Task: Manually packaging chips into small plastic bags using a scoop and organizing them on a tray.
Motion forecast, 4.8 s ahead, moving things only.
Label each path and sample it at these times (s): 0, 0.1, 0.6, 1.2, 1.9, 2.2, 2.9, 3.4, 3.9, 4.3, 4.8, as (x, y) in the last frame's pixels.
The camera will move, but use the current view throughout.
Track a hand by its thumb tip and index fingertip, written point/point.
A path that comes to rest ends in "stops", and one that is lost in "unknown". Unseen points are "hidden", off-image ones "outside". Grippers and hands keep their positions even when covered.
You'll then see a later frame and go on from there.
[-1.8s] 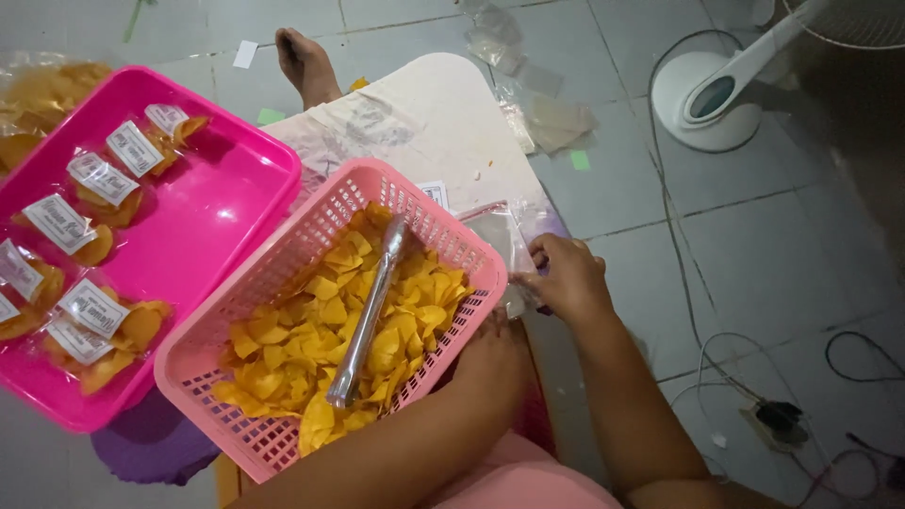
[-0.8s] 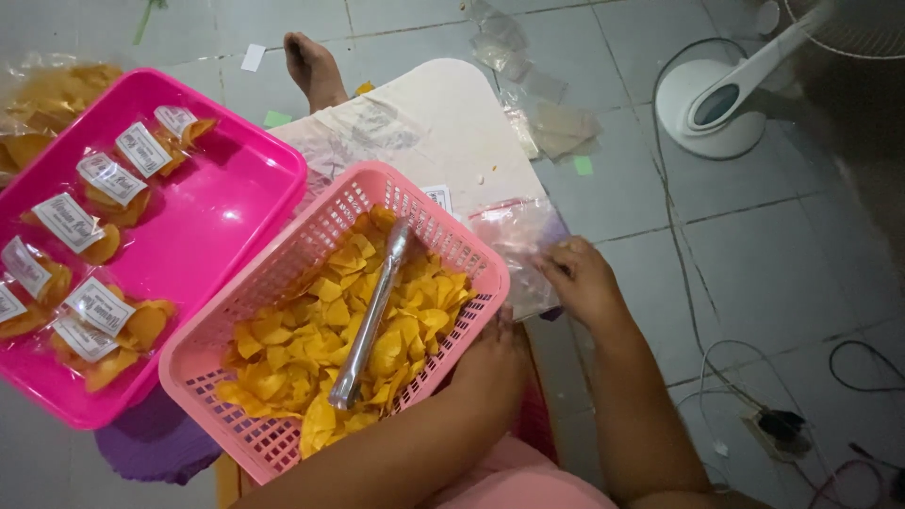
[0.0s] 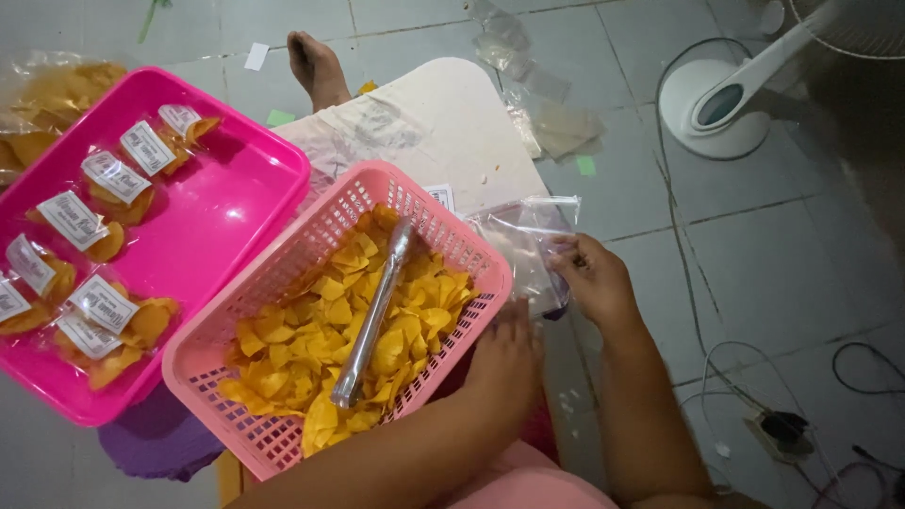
small clear plastic bag: (544, 238) (554, 246) (607, 248) (399, 349) (369, 389) (368, 397) (377, 291) (297, 388) (299, 382) (270, 389) (221, 403)
left hand: (528, 362)/(528, 323) (522, 365)/(515, 326) (547, 403)/(561, 374) (376, 341)/(379, 346) (380, 389)/(360, 353) (363, 393)/(367, 387) (177, 388)/(162, 349) (248, 415)/(229, 307) (268, 377)/(230, 315) (220, 368)/(222, 322) (149, 385)/(172, 337)
right hand: (554, 264)/(551, 245) (563, 263)/(558, 250) (624, 260)/(615, 267) (443, 374)/(447, 394) (392, 385)/(402, 372) (406, 396)/(396, 391) (443, 328)/(424, 271) (382, 407)/(364, 424) (397, 414)/(340, 410) (388, 381)/(362, 363) (419, 356)/(393, 346)

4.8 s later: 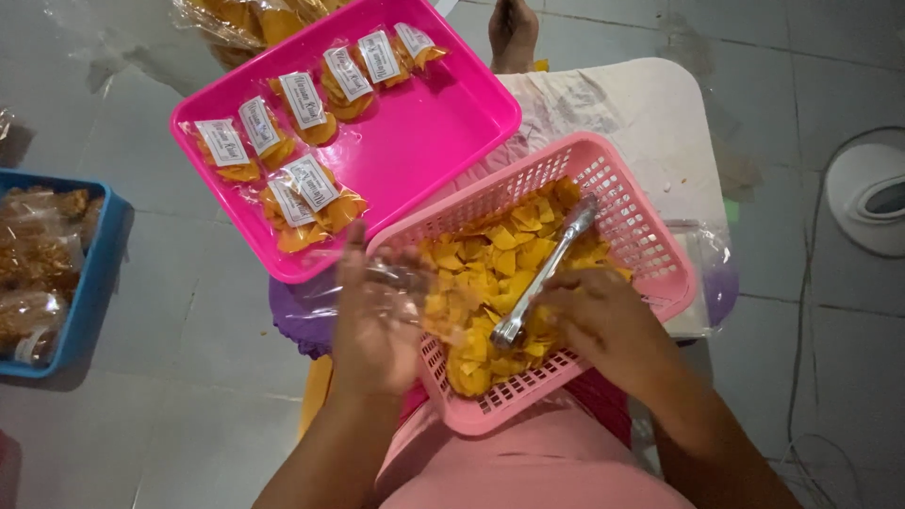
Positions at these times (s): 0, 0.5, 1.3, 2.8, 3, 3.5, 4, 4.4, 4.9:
small clear plastic bag: (389, 294) (375, 294) (297, 330) (347, 311) (344, 309) (363, 299) (401, 283) (402, 281) (415, 281)
metal tongs: (544, 273) (611, 280) (681, 268) (638, 206) (642, 218) (655, 242) (697, 247) (719, 255) (690, 301)
yellow chip: hidden hidden hidden hidden hidden hidden hidden (572, 264) (508, 279)
left hand: (350, 255)/(360, 223) (339, 264)/(352, 235) (261, 293)/(268, 267) (321, 276)/(335, 242) (319, 273)/(334, 241) (335, 269)/(348, 241) (383, 253)/(389, 220) (374, 248)/(382, 221) (380, 243)/(397, 220)
right hand: (564, 318)/(540, 301) (600, 280)/(604, 243) (730, 282)/(755, 248) (693, 184)/(680, 157) (696, 187)/(678, 163) (702, 230)/(710, 201) (752, 245)/(772, 222) (788, 253)/(792, 241) (753, 326)/(791, 288)

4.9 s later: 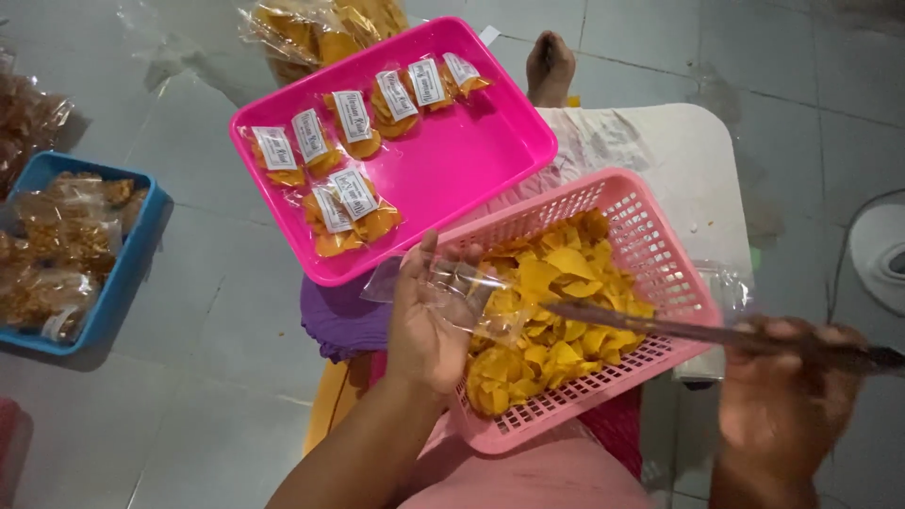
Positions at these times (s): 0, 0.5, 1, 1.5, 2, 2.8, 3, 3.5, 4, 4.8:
small clear plastic bag: (445, 294) (461, 286) (461, 236) (483, 231) (485, 247) (491, 203) (483, 246) (485, 236) (484, 250) (472, 251)
metal tongs: (721, 336) (714, 400) (618, 400) (613, 394) (597, 406) (604, 380) (583, 398) (578, 394) (599, 391) (650, 397)
yellow chip: (534, 300) (521, 321) (506, 280) (516, 263) (513, 275) (532, 242) (506, 276) (504, 250) (509, 262) (503, 273)
left hand: (416, 255)/(432, 234) (453, 252)/(477, 242) (480, 260)/(523, 254) (500, 280)/(543, 276) (503, 286)/(554, 287) (490, 279)/(544, 283) (457, 232)/(502, 217) (497, 251)/(528, 240) (490, 252)/(503, 229) (485, 255)/(495, 241)
right hand: (786, 366)/(827, 331) (847, 454)/(838, 431) outside/(703, 473) (662, 497)/(686, 473) (638, 502)/(658, 482) (685, 503)/(662, 468) outside/(660, 495) (601, 474)/(627, 467) (636, 496)/(664, 463) (681, 447)/(738, 452)

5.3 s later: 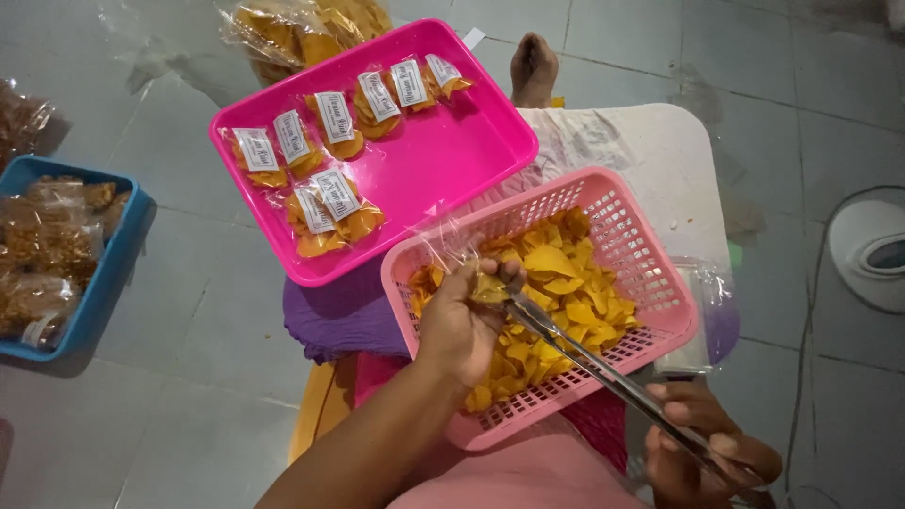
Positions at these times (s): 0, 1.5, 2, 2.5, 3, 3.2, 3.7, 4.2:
small clear plastic bag: (461, 257) (486, 243) (461, 264) (460, 272) (461, 276) (457, 277) (478, 288) (499, 308)
metal tongs: (633, 396) (569, 373) (713, 412) (631, 338) (615, 336) (667, 317) (723, 373) (717, 433)
yellow chip: (485, 287) (489, 235) (436, 229) (432, 238) (431, 243) (428, 243) (452, 252) (500, 271)
yellow chip: (547, 262) (547, 262) (547, 262) (547, 262) (553, 258) (543, 264) (576, 346) (528, 401)
left hand: (468, 263)/(486, 266) (467, 230)/(504, 207) (421, 232)/(457, 220) (420, 246)/(451, 222) (422, 250)/(445, 225) (421, 252)/(448, 224) (442, 260)/(472, 237) (480, 273)/(525, 268)
right hand: (662, 439)/(721, 444) (611, 466)/(623, 448) (881, 497)/(861, 487) (642, 379)/(673, 378) (625, 375)/(655, 368) (701, 346)/(749, 348) (782, 395)/(804, 366) (860, 450)/(838, 442)

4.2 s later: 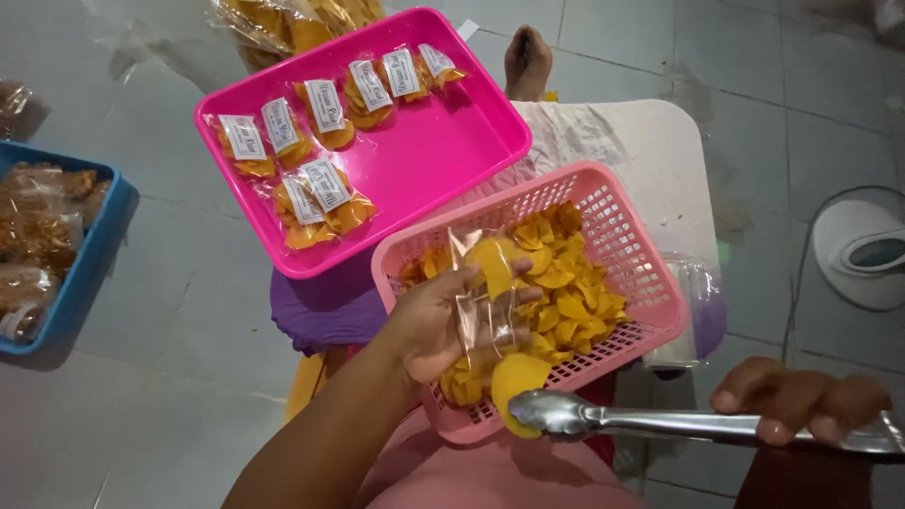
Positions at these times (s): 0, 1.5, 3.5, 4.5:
small clear plastic bag: (491, 300) (499, 270) (482, 287) (483, 285)
metal tongs: (704, 426) (668, 405) (572, 369) (653, 352)
yellow chip: (492, 263) (486, 235) (470, 267) (451, 256)
yellow chip: (519, 392) (534, 307) (505, 305) (484, 284)
left hand: (472, 265)/(517, 260) (487, 280)/(493, 261) (484, 276)/(510, 270) (454, 262)/(490, 256)
right hand: (843, 442)/(822, 434) (699, 462)/(728, 439) (658, 421)/(653, 414) (657, 388)/(692, 381)

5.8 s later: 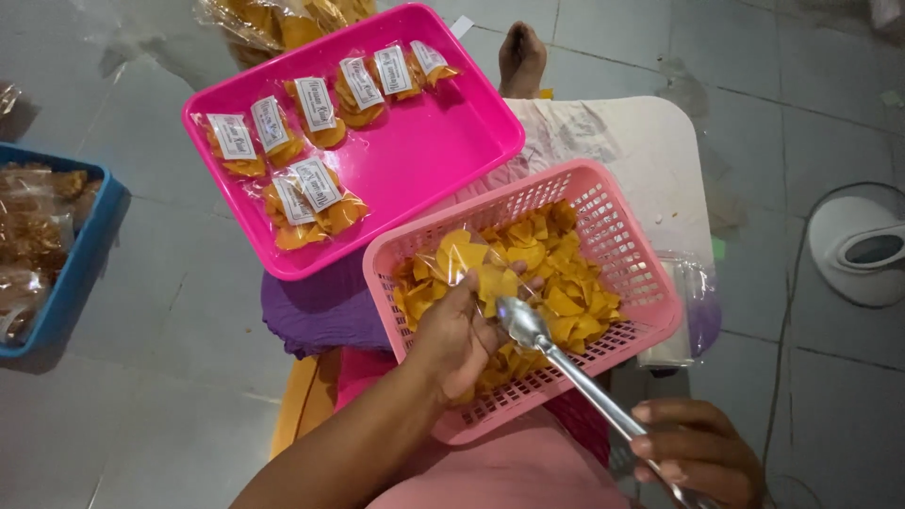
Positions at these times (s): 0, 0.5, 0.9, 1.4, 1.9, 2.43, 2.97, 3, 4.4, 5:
small clear plastic bag: (481, 279) (474, 281) (475, 286) (479, 288) (486, 284) (496, 283) (495, 272) (495, 272) (499, 287) (548, 279)
metal tongs: (601, 403) (719, 419) (622, 334) (700, 361) (686, 435) (633, 414) (601, 398) (609, 401) (588, 332) (577, 312)
yellow chip: (458, 256) (447, 258) (447, 258) (451, 256) (452, 256) (463, 263) (472, 254) (472, 254) (476, 259) hidden
yellow chip: (495, 287) (477, 274) (477, 279) (479, 281) (484, 274) (500, 279) (501, 272) (501, 272) (494, 274) hidden
yellow chip: hidden hidden hidden (564, 262) (538, 347) (545, 308) (520, 290) (520, 290) (513, 303) (554, 282)
left hand: (471, 270)/(510, 263) (452, 271)/(488, 266) (452, 269)/(486, 265) (453, 268)/(491, 262) (458, 267)/(493, 260) (471, 279)/(512, 271) (483, 280)/(517, 275) (482, 279)/(520, 271) (479, 277)/(525, 270) (462, 282)/(493, 261)
right hand: (640, 471)/(671, 470) (777, 495)/(826, 470) (630, 377)/(660, 360) (745, 416)/(770, 399) (777, 508)/(800, 488) outside/(708, 507) (652, 489)/(689, 484) (658, 491)/(694, 483) (626, 405)/(576, 346) (589, 311)/(593, 290)

